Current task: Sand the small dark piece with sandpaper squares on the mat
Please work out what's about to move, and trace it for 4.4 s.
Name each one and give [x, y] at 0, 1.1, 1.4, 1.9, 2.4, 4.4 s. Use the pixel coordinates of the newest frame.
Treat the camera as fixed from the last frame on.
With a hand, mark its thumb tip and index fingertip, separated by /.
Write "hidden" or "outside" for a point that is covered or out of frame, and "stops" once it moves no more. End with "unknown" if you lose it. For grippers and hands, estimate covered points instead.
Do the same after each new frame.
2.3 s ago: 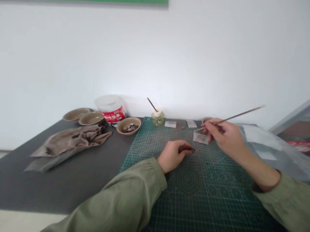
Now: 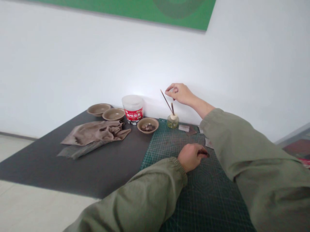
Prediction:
thin brown paintbrush: [168, 104] [173, 103] [178, 105] [174, 110] hidden [178, 113]
small dark piece: [207, 155] [206, 153] [206, 153] [205, 154] [203, 152] [257, 189]
brown wiping cloth: [114, 131] [114, 131] [114, 131] [114, 131] [114, 131] [139, 120]
right hand: [166, 94]/[167, 93] [169, 88]/[170, 97] [173, 88]/[177, 96] [169, 100]/[173, 107] [169, 108]/[169, 110] [260, 195]/[258, 191]

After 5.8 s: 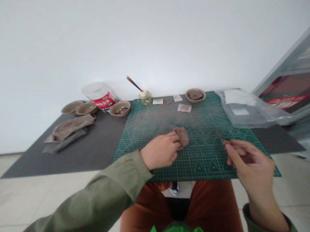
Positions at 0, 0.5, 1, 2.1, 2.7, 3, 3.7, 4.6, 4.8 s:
small dark piece: [225, 141] [221, 141] [207, 138] [165, 112] [172, 112] [175, 118] hidden [171, 113] [174, 115]
brown wiping cloth: [180, 137] [138, 127] [101, 119] [165, 128] [178, 122] [179, 110] [176, 119] [191, 103] [186, 112]
left hand: [176, 152]/[181, 150] [133, 129]/[139, 125] [106, 125]/[111, 116] [166, 116]/[164, 112] [173, 113]/[173, 111] [173, 120]/[175, 121] [178, 121]/[176, 120] [174, 117]/[171, 112] [176, 121]/[173, 117]
right hand: [225, 147]/[228, 143] [221, 146]/[224, 142] [208, 142]/[208, 140] [169, 127]/[165, 123] [183, 125]/[175, 122] [183, 114]/[180, 109] [182, 116]/[174, 116] [191, 109]/[191, 103] [185, 114]/[183, 109]

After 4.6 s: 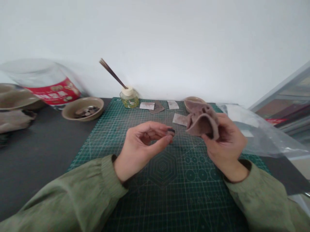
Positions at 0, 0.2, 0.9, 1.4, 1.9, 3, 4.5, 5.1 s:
small dark piece: [171, 132] [174, 136] [172, 146] [171, 141] [168, 139] [172, 142] [169, 135] [170, 136]
brown wiping cloth: [202, 121] [191, 131] [182, 145] [184, 148] [190, 134] [190, 124] [187, 136] [178, 149]
left hand: [174, 140]/[171, 132] [177, 146]/[172, 139] [179, 152]/[174, 144] [178, 147]/[170, 144] [172, 143]/[170, 140] [174, 147]/[173, 145] [170, 140]/[170, 136] [171, 140]/[172, 136]
right hand: [199, 129]/[205, 123] [191, 135]/[192, 129] [185, 144]/[183, 143] [188, 147]/[190, 151] [192, 135]/[194, 133] [190, 132]/[188, 127] [191, 135]/[187, 133] [188, 143]/[176, 144]

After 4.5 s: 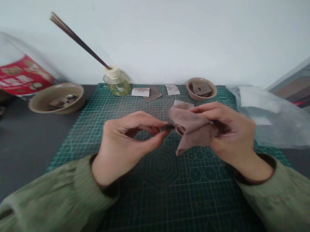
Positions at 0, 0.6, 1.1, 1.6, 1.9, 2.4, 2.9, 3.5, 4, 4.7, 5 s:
small dark piece: [168, 128] [169, 129] [169, 131] [167, 134] [167, 132] [164, 122] [162, 128] [165, 127] [168, 130] [164, 122] [160, 116]
brown wiping cloth: [192, 128] [180, 145] [190, 123] [181, 135] [181, 135] [193, 117] [188, 133] [195, 129] [179, 142] [180, 136] [188, 120]
left hand: [168, 134]/[169, 129] [170, 134]/[171, 130] [170, 139]/[171, 133] [173, 143]/[169, 135] [173, 141]/[168, 133] [166, 127]/[160, 121] [170, 133]/[166, 127] [166, 134]/[164, 127] [168, 136]/[169, 130] [166, 129]/[162, 122] [162, 123]/[161, 111]
right hand: [196, 127]/[192, 125] [193, 136]/[177, 139] [188, 130]/[189, 121] [180, 140]/[184, 139] [179, 139]/[186, 141] [190, 123]/[196, 121] [193, 130]/[190, 126] [198, 129]/[193, 125] [190, 134]/[174, 135] [190, 134]/[177, 132] [185, 125]/[183, 120]

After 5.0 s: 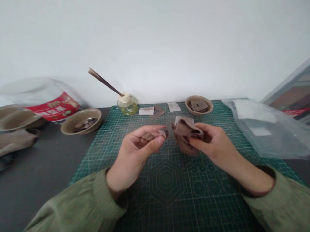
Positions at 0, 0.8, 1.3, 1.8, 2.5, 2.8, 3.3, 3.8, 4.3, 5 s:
small dark piece: [163, 133] [181, 169] hidden hidden [183, 155] [183, 159] [187, 161] [186, 161] [186, 160] [185, 158]
brown wiping cloth: [187, 135] [190, 131] outside outside hidden hidden hidden hidden hidden hidden
left hand: [165, 139]/[164, 129] [184, 174]/[185, 171] unknown
right hand: [186, 139]/[184, 135] [189, 132]/[190, 128] outside/[5, 108] [7, 126]/[5, 107] [185, 165]/[187, 155] [186, 164]/[188, 159] [186, 167]/[191, 164] [187, 168]/[190, 161] [187, 166]/[188, 159] [187, 165]/[183, 156]

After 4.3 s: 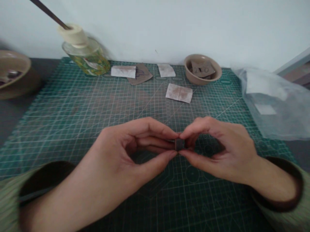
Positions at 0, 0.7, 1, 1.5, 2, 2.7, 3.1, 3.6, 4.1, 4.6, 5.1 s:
left hand: [182, 154]/[180, 142] [179, 149]/[179, 142] [177, 149]/[178, 142] [179, 151]/[180, 142] [175, 152]/[180, 139] [170, 149]/[182, 141] [171, 150]/[179, 139] [173, 151]/[179, 144] [175, 153]/[178, 145] [175, 153]/[180, 144] [170, 146]/[175, 140]
right hand: [180, 152]/[183, 143] [179, 150]/[176, 139] [180, 151]/[177, 143] [179, 151]/[175, 144] [180, 153]/[180, 150] [181, 149]/[179, 137] [181, 150]/[183, 139] [181, 152]/[185, 138] [180, 154]/[183, 140] [180, 153]/[180, 141] [179, 151]/[176, 138]

